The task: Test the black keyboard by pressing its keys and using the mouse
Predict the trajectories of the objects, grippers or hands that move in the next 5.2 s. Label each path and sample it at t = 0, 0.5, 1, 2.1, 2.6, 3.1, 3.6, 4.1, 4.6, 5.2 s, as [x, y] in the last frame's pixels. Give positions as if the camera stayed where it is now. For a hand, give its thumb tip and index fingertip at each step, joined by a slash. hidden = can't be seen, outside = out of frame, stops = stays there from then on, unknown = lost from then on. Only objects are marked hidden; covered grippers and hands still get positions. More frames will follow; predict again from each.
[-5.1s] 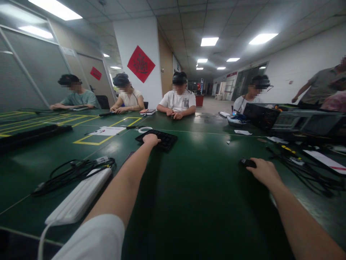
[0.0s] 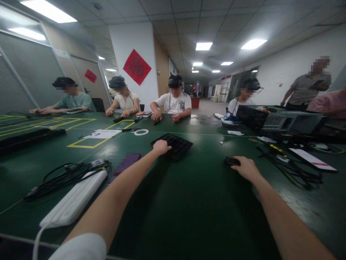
black keyboard-like gridded panel: [172, 145] [215, 164] stops
left hand: [172, 148]/[166, 147] [204, 167]/[202, 160] [203, 167]/[201, 159] [197, 158]/[196, 160] [200, 160]/[198, 161] [198, 161]/[198, 163] [200, 161]/[196, 166] [200, 162]/[198, 164] [201, 160]/[197, 166] [201, 166]/[199, 160]

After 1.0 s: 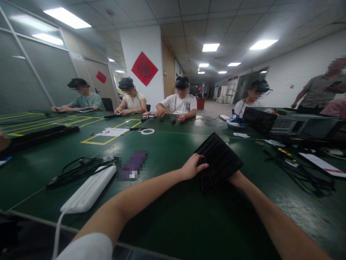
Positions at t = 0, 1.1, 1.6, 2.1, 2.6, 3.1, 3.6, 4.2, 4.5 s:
left hand: [208, 166]/[205, 158] [202, 158]/[201, 160] [204, 160]/[202, 161] [203, 161]/[202, 162] [205, 160]/[200, 166] [205, 162]/[202, 163] [206, 160]/[201, 166] [206, 165]/[203, 160] [208, 168]/[203, 161]

